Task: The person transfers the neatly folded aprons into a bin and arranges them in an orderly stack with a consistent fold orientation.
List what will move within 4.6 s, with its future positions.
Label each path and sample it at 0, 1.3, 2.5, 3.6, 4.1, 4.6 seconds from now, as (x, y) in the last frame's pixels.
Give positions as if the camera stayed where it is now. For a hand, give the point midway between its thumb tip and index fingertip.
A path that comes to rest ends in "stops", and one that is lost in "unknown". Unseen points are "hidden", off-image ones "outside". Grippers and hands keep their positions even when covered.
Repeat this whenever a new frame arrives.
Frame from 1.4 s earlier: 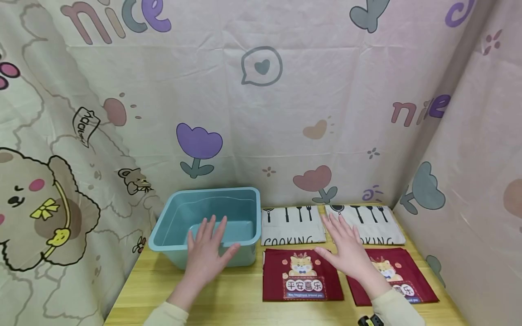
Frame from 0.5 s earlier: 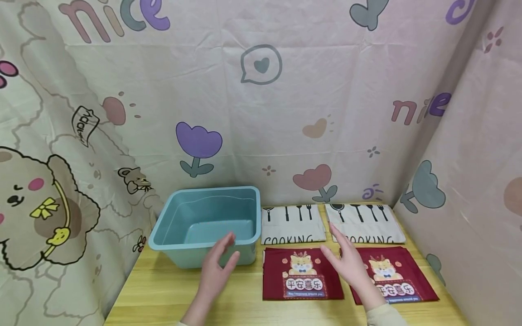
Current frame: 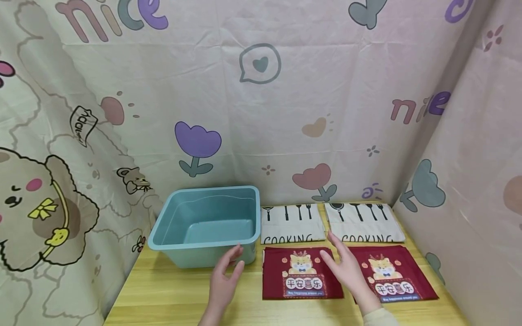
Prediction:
folded red apron with dog print: (302, 273) (302, 273) (302, 272) (301, 271) (305, 267) (312, 258)
left hand: (236, 256) (253, 262) (254, 262) (259, 269) (262, 266) (266, 256)
right hand: (321, 243) (329, 257) (332, 263) (330, 264) (334, 261) (342, 250)

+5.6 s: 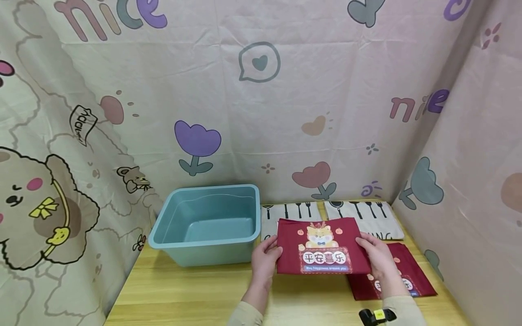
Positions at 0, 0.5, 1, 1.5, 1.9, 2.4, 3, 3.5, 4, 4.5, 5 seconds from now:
folded red apron with dog print: (322, 246) (323, 238) (311, 228) (292, 223) (278, 220) (260, 217) (245, 216) (233, 212) (225, 211) (217, 210) (214, 210)
left hand: (274, 244) (273, 236) (261, 225) (241, 219) (228, 216) (212, 215) (197, 213) (186, 210) (177, 208) (171, 208) (167, 208)
right hand: (355, 238) (357, 229) (347, 219) (327, 212) (313, 209) (295, 206) (277, 205) (265, 202) (256, 199) (250, 199) (245, 198)

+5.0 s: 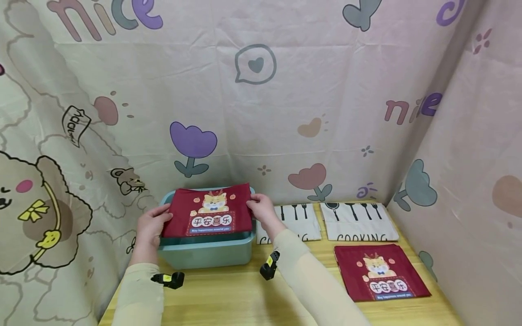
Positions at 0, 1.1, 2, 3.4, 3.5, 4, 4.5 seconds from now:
folded red apron with dog print: (210, 212) (207, 219) (216, 237) stops
left hand: (162, 210) (157, 214) (162, 219) (200, 233) (205, 235) (231, 239) (249, 239)
right hand: (241, 200) (239, 200) (249, 205) (286, 227) (293, 229) (308, 234) (326, 235)

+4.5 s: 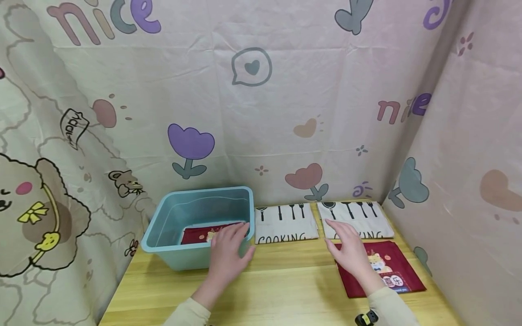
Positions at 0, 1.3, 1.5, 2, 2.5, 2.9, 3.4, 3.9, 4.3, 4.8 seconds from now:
folded red apron with dog print: (378, 268) (378, 268) (378, 268) (378, 268) (378, 268) (377, 268) (368, 270) (348, 269) (335, 269) (331, 270)
left hand: (247, 238) (277, 251) (279, 256) (282, 261) (287, 265) (289, 266) (291, 266) (292, 266) (289, 265) (286, 263)
right hand: (323, 232) (366, 252) (371, 255) (381, 261) (384, 268) (381, 272) (370, 274) (350, 274) (336, 274) (335, 271)

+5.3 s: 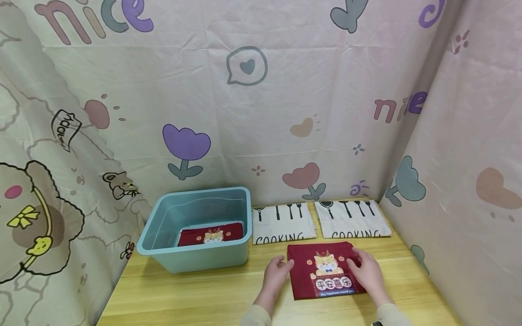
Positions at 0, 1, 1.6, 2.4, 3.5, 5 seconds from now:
folded red apron with dog print: (329, 270) (329, 270) (329, 270) (330, 269) (328, 268) (324, 250)
left hand: (283, 260) (285, 260) (287, 263) (287, 262) (287, 265) (280, 245)
right hand: (349, 257) (360, 255) (360, 258) (360, 259) (355, 259) (355, 240)

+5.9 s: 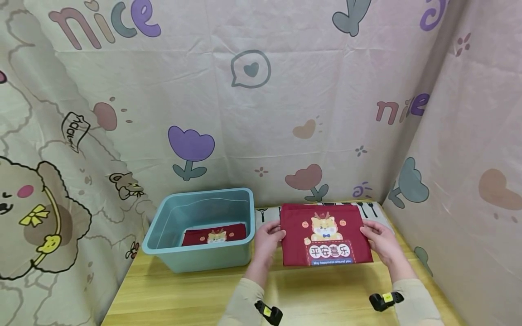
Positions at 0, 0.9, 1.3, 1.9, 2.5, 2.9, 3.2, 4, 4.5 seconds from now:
folded red apron with dog print: (325, 235) (311, 228) (303, 226) (285, 225) (271, 225) (261, 225) (255, 226) (238, 226) (230, 222)
left hand: (279, 228) (261, 222) (253, 220) (236, 220) (221, 220) (211, 220) (205, 221) (188, 221) (179, 217)
right hand: (358, 227) (348, 216) (339, 213) (322, 213) (306, 212) (296, 211) (290, 213) (274, 213) (263, 208)

